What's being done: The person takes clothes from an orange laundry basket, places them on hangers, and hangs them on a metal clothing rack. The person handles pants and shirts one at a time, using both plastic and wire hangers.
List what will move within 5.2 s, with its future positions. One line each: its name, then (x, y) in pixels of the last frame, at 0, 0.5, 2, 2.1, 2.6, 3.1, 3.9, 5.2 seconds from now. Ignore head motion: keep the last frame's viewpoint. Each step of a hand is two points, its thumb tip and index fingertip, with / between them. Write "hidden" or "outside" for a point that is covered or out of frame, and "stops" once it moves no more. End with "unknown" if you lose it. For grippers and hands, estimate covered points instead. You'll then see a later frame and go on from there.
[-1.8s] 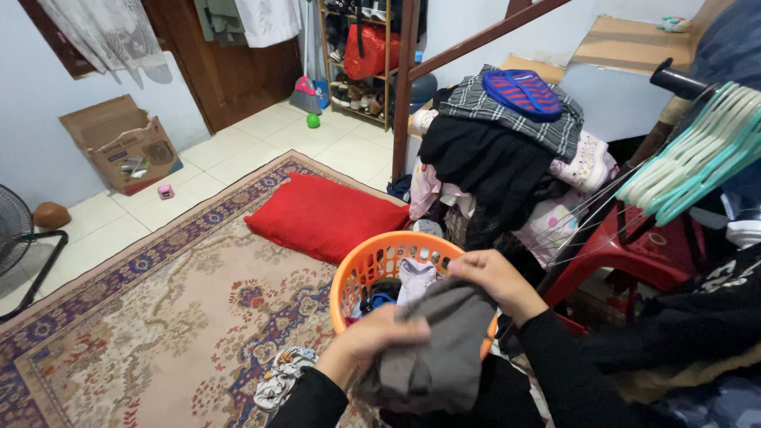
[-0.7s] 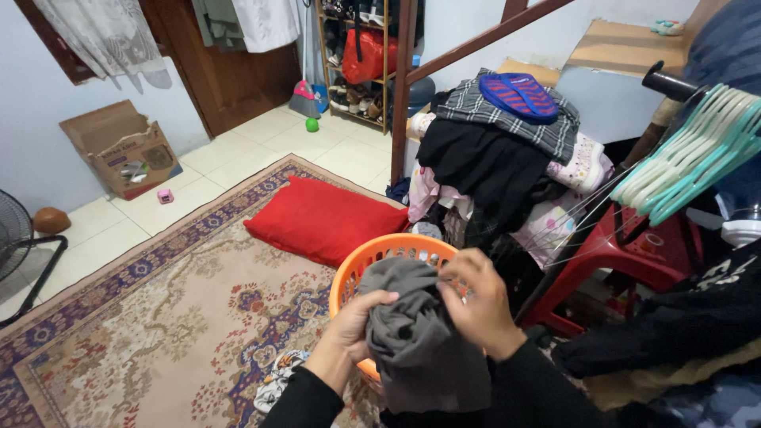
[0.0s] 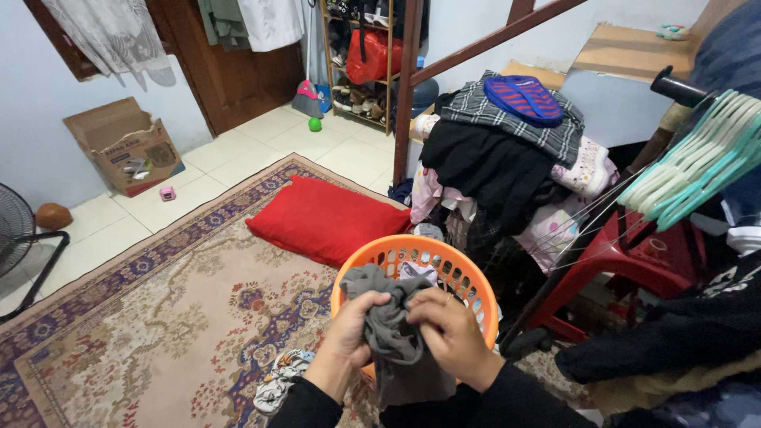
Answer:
dark gray pants: (396, 327) (403, 323) (395, 331) (391, 334) (397, 339) (401, 335) (394, 352) (448, 332)
left hand: (386, 296)/(397, 289) (415, 330)/(415, 314) (395, 320)/(408, 306) (392, 312)/(401, 303) (393, 310)/(402, 306) (396, 318)/(409, 300) (379, 328)/(388, 309) (426, 284)/(406, 243)
right hand: (422, 320)/(413, 316) (419, 339)/(417, 315) (424, 337)/(422, 321) (419, 347)/(421, 337) (419, 350)/(406, 311) (428, 333)/(435, 297) (511, 270)/(480, 279) (437, 274)/(439, 271)

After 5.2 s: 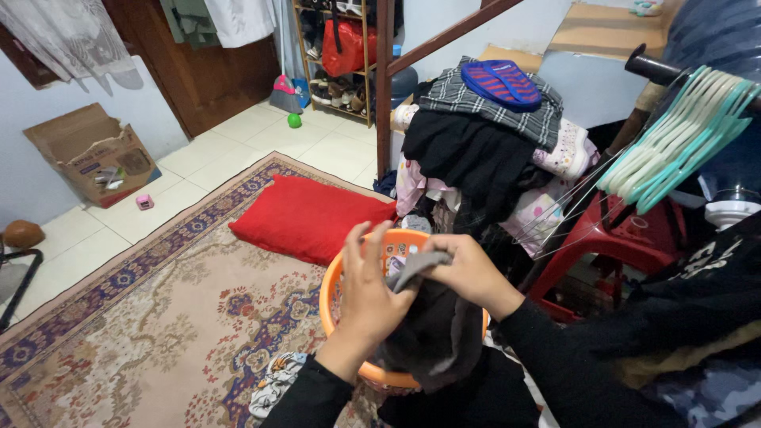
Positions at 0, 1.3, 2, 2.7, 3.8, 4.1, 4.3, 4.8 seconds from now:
dark gray pants: (430, 323) (414, 296) (407, 314) (388, 286) (433, 301) (455, 302) (492, 331) (548, 351)
teal plastic hanger: hidden outside (420, 269) (467, 215) (428, 232) (460, 247) (487, 262) (569, 306)
left hand: (405, 277)/(381, 237) (415, 214)/(400, 228) (409, 209)/(410, 232) (375, 181)/(388, 196) (361, 188)/(354, 197) (393, 190)/(389, 190) (442, 232)/(434, 226) (441, 240)/(443, 238)
right hand: (417, 266)/(419, 262) outside (460, 278)/(438, 247) (485, 254)/(450, 251) (473, 255)/(478, 269) (502, 270)/(515, 273) (504, 275)/(503, 268) (602, 322)/(561, 291)

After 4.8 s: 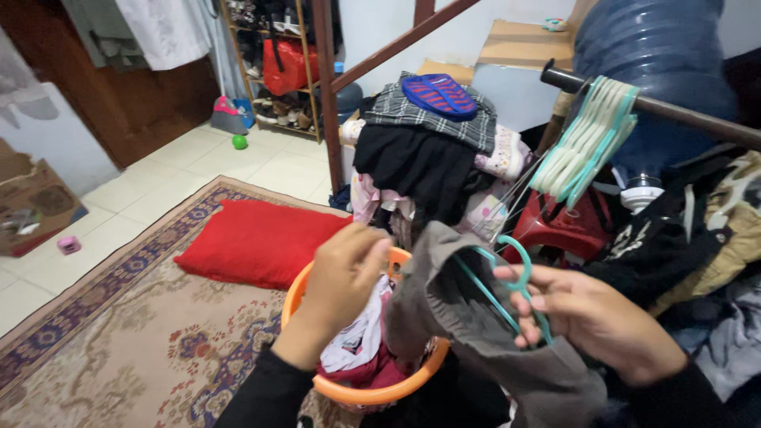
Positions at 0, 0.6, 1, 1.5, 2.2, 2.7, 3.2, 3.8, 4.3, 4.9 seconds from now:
dark gray pants: (487, 333) (510, 340) (568, 261) (609, 311) (547, 355) stops
teal plastic hanger: (505, 289) (565, 260) (729, 152) (676, 187) (698, 166) hidden hidden hidden hidden hidden
orange laundry basket: (366, 327) (366, 327) (366, 327) (366, 327) (372, 321) (387, 351) (401, 372) stops
lavender and pink garment: (359, 333) (359, 333) (359, 333) (359, 333) (359, 333) (359, 333) (369, 349) (344, 374) (347, 381) (340, 377)
black garment: hidden hidden hidden hidden hidden (381, 301) (381, 301) (381, 301) (378, 335) (384, 336)
left hand: (384, 244)/(386, 242) (408, 315)/(406, 313) (400, 320)/(398, 319) (401, 321)/(400, 319) (345, 353)/(325, 334) (338, 386)/(305, 370) (341, 418)/(315, 403) (339, 425)/(318, 410) stops
right hand: (536, 300)/(500, 277) (567, 271)/(566, 255) (701, 176)/(711, 163) (672, 212)/(673, 188) (572, 227)/(573, 221) (433, 347)/(438, 331) (389, 386)/(397, 349) (349, 425)/(358, 406) (398, 393)/(413, 380) outside/(380, 406)

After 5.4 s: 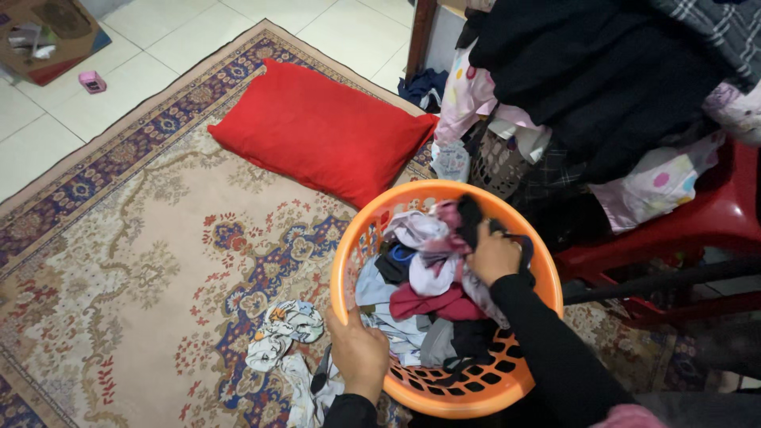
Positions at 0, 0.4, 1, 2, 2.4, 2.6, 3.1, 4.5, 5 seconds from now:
olive green pants: hidden hidden hidden hidden hidden hidden (420, 315) (458, 223) (622, 179)
orange laundry basket: (446, 298) (445, 299) (442, 299) (442, 300) (442, 297) (438, 296) (434, 298) (470, 313) outside
lavender and pink garment: (428, 247) (419, 257) (413, 255) (413, 255) (413, 255) (413, 255) (413, 255) hidden hidden
black garment: (487, 235) (474, 246) (481, 265) (481, 265) (481, 265) (481, 265) hidden hidden hidden
light blue garment: (383, 303) (383, 303) (383, 303) (383, 303) (383, 303) (364, 286) (441, 296) outside outside
light gray garment: (438, 342) (438, 342) hidden (469, 304) (463, 322) (463, 322) (463, 322) (463, 322) hidden
left hand: (369, 327)/(355, 305) (369, 328)/(353, 303) (365, 329)/(352, 306) (365, 328)/(354, 309) (365, 331)/(351, 312) (366, 333)/(353, 312) (364, 342)/(349, 309) (375, 294)/(347, 264) (455, 219)/(454, 204)
right hand: (473, 256)/(489, 222) (455, 272)/(468, 251) (425, 349)/(424, 341) (428, 319)/(417, 306) (375, 320)/(362, 279) (381, 308)/(376, 296) (513, 307)/(511, 300) (486, 228)/(466, 217) outside

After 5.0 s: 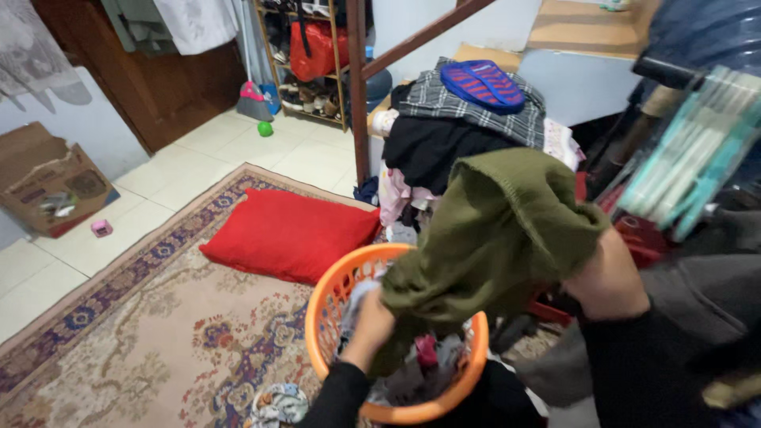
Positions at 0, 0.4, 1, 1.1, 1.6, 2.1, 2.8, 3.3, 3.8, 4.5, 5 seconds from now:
olive green pants: (493, 244) (405, 290) (387, 320) (389, 321) (419, 317) (396, 264) (375, 257) (365, 300) (382, 280) (402, 292) (361, 277)
left hand: (404, 297)/(403, 287) (363, 241)/(389, 236) (395, 275)/(392, 263) (397, 266)/(397, 253) (401, 318)/(422, 320) (366, 262)/(379, 244) (303, 259)/(327, 232) (292, 286)/(277, 301) (355, 295)/(379, 287) (384, 285)/(374, 265) (226, 207)/(221, 212)
right hand: (548, 227)/(544, 199) (458, 275)/(448, 263) (426, 286)/(391, 294) (423, 286)/(393, 285) (427, 275)/(399, 270) (428, 263)/(431, 241) (417, 268)/(383, 296) (456, 241)/(445, 242) (403, 282)/(392, 267) (391, 268)/(391, 268) (447, 240)/(460, 235)

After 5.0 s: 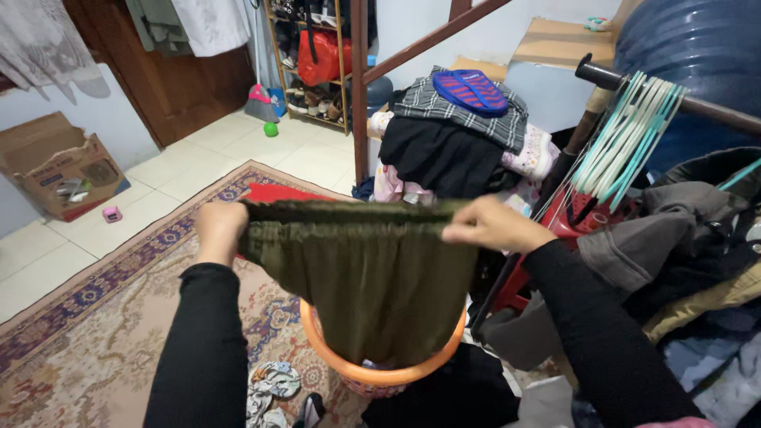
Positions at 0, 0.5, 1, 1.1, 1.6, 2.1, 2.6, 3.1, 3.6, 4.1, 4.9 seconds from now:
olive green pants: (363, 273) (383, 266) (350, 271) (345, 279) (333, 289) (380, 303) (379, 273) (351, 333) (389, 327) (391, 328) (518, 333)
thin wire hanger: hidden hidden hidden hidden hidden hidden hidden (553, 235) (566, 215) (586, 210) (604, 253)
left hand: (234, 202)/(228, 207) (335, 220)/(341, 216) (347, 202)/(348, 205) (327, 196)/(335, 202) (274, 181)/(289, 197) (352, 246)/(359, 234) (326, 239)/(329, 226) (372, 253)/(377, 245) (403, 254)/(401, 249) (404, 260)/(402, 256) (585, 232)/(584, 255)
right hand: (448, 239)/(460, 235) (440, 260)/(429, 237) (406, 277)/(397, 255) (392, 285)/(387, 254) (434, 209)/(428, 216) (401, 332)/(384, 325) (440, 252)/(414, 243) (688, 165)/(694, 148) (544, 227)/(565, 222) (569, 228)/(566, 223) (639, 235)/(619, 226)

